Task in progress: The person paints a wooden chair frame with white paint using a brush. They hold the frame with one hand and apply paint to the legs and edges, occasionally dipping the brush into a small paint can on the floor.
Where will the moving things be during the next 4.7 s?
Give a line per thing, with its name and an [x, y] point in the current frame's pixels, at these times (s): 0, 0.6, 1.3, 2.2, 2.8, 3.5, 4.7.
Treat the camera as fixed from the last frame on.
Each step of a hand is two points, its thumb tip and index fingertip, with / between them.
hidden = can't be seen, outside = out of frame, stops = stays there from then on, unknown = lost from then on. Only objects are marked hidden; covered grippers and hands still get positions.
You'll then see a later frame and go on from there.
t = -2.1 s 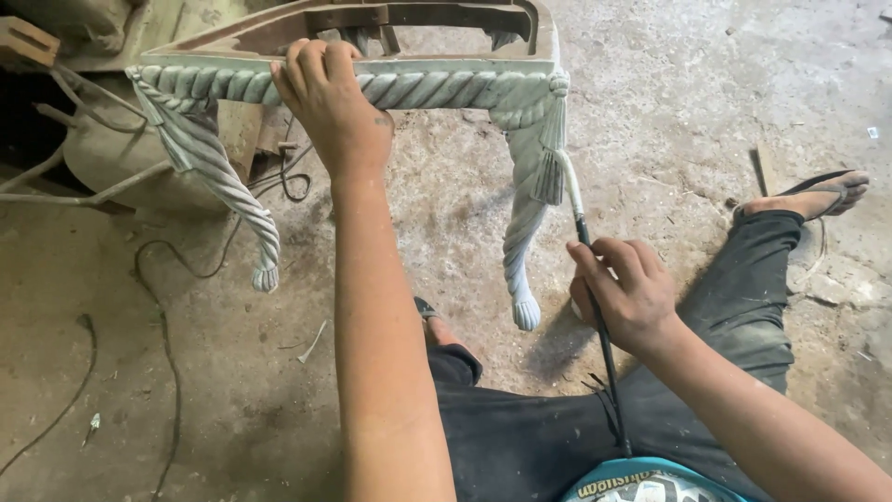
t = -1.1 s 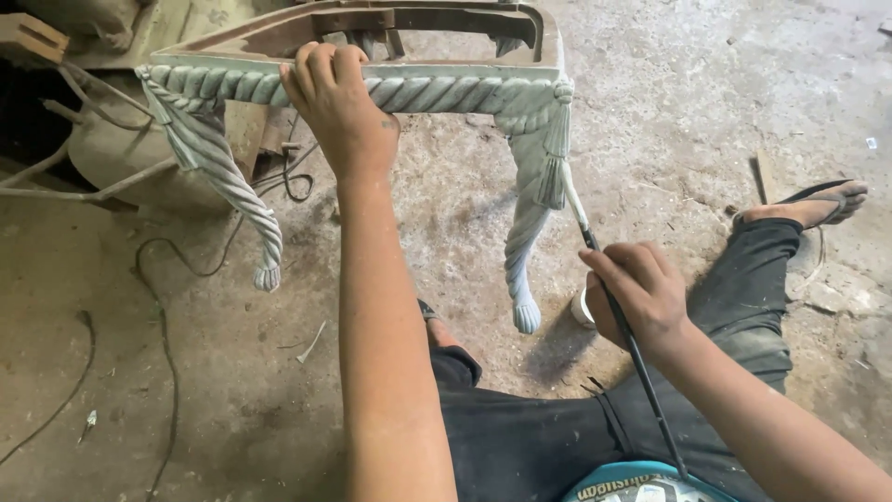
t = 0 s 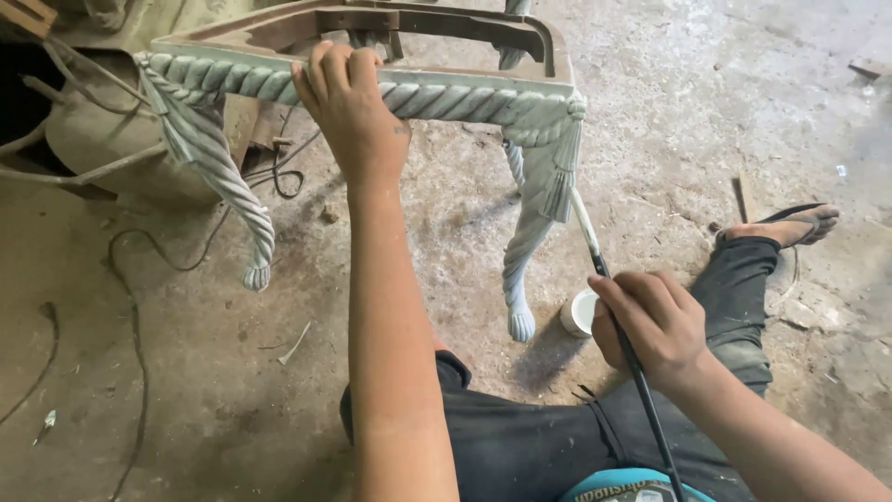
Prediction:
long black-handled paintbrush: [629, 349] [597, 347] [702, 290] [659, 336] [621, 344] [537, 185] [539, 333]
right hand: [599, 303]/[594, 281] [573, 291]/[569, 276] [621, 243]/[599, 236] [603, 263]/[591, 258] [580, 278]/[579, 271] [491, 202]/[523, 204] [511, 271]/[538, 286]

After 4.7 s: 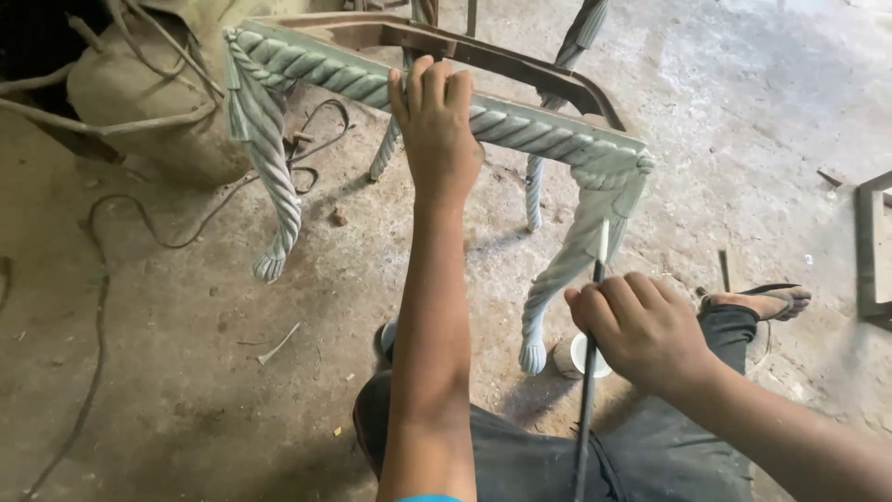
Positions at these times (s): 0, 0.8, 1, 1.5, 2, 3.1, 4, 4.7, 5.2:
long black-handled paintbrush: [591, 356] [544, 339] [513, 335] [550, 357] [613, 370] [596, 386] [615, 385] [645, 386] [741, 374]
right hand: [570, 292]/[594, 310] [545, 285]/[562, 302] [518, 299]/[529, 297] [546, 314]/[550, 303] [583, 327]/[596, 312] [568, 340]/[577, 335] [589, 336]/[596, 330] [613, 334]/[618, 331] [697, 315]/[684, 300]

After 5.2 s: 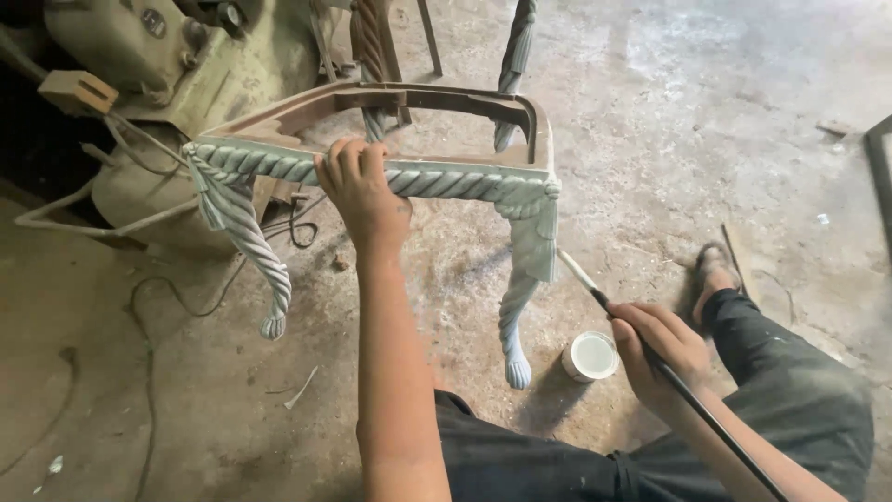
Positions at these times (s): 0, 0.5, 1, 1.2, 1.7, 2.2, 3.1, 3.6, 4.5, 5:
carved wooden chair frame: [418, 180] [439, 201] [441, 213] [441, 214] [445, 213] [438, 208] [439, 205] [441, 207] [451, 208] [435, 216]
long black-handled paintbrush: [669, 376] [695, 298] [668, 292] [650, 295] [664, 307] [682, 344] [707, 337] [700, 311] [697, 285] [690, 288]
left hand: [374, 190]/[384, 159] [373, 188]/[384, 168] [402, 174]/[403, 172] [401, 169]/[402, 173] [405, 163]/[404, 169] [393, 186]/[398, 158] [395, 183]/[401, 157] [399, 158]/[396, 164] [412, 167]/[412, 162] [394, 185]/[399, 158]
right hand: [619, 325]/[613, 311] [649, 281]/[646, 282] [630, 279]/[624, 288] [610, 281]/[606, 290] [607, 300]/[606, 309] [655, 328]/[635, 306] [652, 308]/[625, 307] [653, 293]/[625, 296] [647, 273]/[623, 278] [653, 278]/[629, 280]

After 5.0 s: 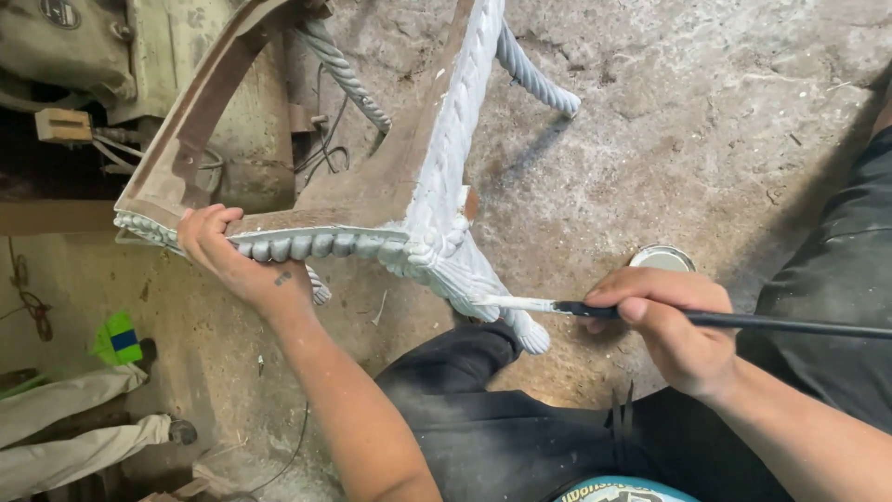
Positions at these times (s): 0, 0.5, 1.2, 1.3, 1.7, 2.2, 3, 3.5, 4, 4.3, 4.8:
long black-handled paintbrush: [690, 318] [675, 310] [684, 309] [688, 312] [687, 317] [682, 324] [677, 270] [691, 256] [689, 279] [724, 281] [757, 283]
left hand: [262, 230]/[237, 211] [276, 220]/[238, 211] [267, 226]/[239, 213] [266, 225]/[238, 213] [265, 225]/[239, 213] [262, 231]/[239, 211] [264, 236]/[235, 225] [247, 242]/[231, 233] [247, 248]/[231, 229] [259, 247]/[230, 236] [252, 256]/[226, 243]
right hand: [623, 304]/[591, 301] [614, 292]/[584, 290] [612, 292]/[584, 297] [612, 294]/[583, 300] [638, 299]/[606, 297] [636, 310]/[606, 298] [666, 272]/[662, 271] [677, 251]/[679, 262] [689, 270]/[684, 290] [727, 270]/[712, 279] [760, 275]/[745, 286]

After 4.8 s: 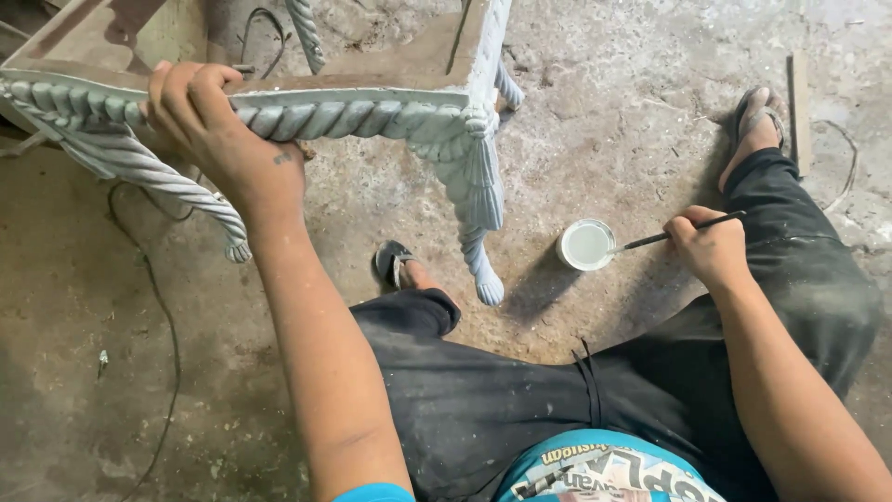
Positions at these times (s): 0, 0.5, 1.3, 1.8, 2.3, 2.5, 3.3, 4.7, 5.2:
long black-handled paintbrush: [675, 233] [649, 233] [696, 221] [684, 208] [678, 223] [679, 222] [683, 226] [677, 227] [673, 204]
left hand: [248, 119]/[231, 84] [255, 100]/[232, 77] [266, 91]/[253, 56] [271, 97]/[252, 58] [267, 92]/[251, 57] [268, 98]/[250, 59] [266, 96]/[248, 62] [276, 103]/[252, 61] [278, 101]/[258, 56]
right hand: [677, 225]/[665, 236] [644, 227]/[636, 236] [696, 224]/[676, 215] [683, 208]/[658, 199] [669, 221]/[649, 215] [677, 221]/[656, 213] [682, 224]/[660, 217] [689, 222]/[666, 218] [704, 204]/[680, 195]

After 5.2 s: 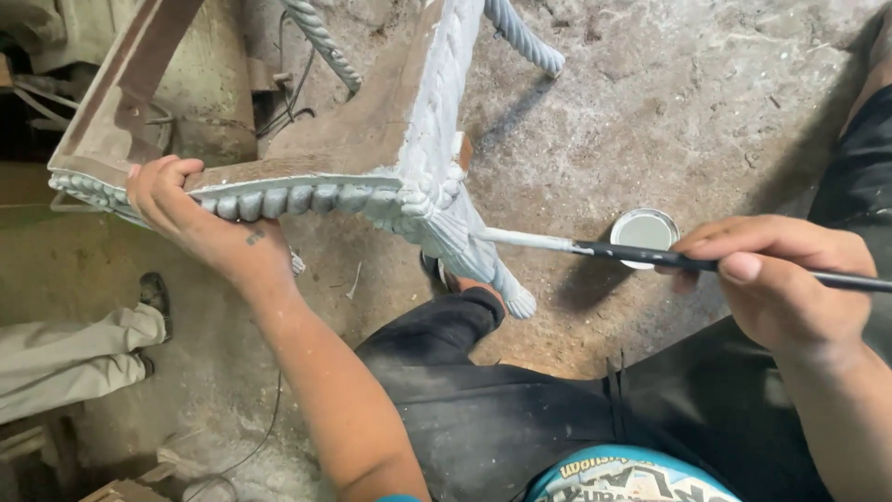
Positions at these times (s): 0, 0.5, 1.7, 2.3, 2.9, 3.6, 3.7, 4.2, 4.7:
carved wooden chair frame: [307, 197] [317, 198] [315, 201] [313, 204] [319, 195] [275, 188] [272, 188] stops
long black-handled paintbrush: [690, 261] [721, 216] [648, 268] [647, 253] [673, 276] [535, 444] [530, 426] [587, 424] [491, 428]
left hand: [239, 192]/[199, 168] [263, 201]/[204, 166] [236, 183]/[193, 163] [239, 182]/[191, 163] [232, 194]/[192, 169] [228, 196]/[185, 186] [222, 199]/[185, 187] [234, 193]/[192, 176] [220, 194]/[196, 174]
right hand: [731, 264]/[701, 249] [770, 236]/[808, 216] [603, 273]/[584, 263] [611, 249]/[583, 246] [673, 278]/[643, 260] [499, 405]/[505, 381] [491, 368]/[491, 353] [504, 311]/[493, 308] [456, 373]/[462, 366]

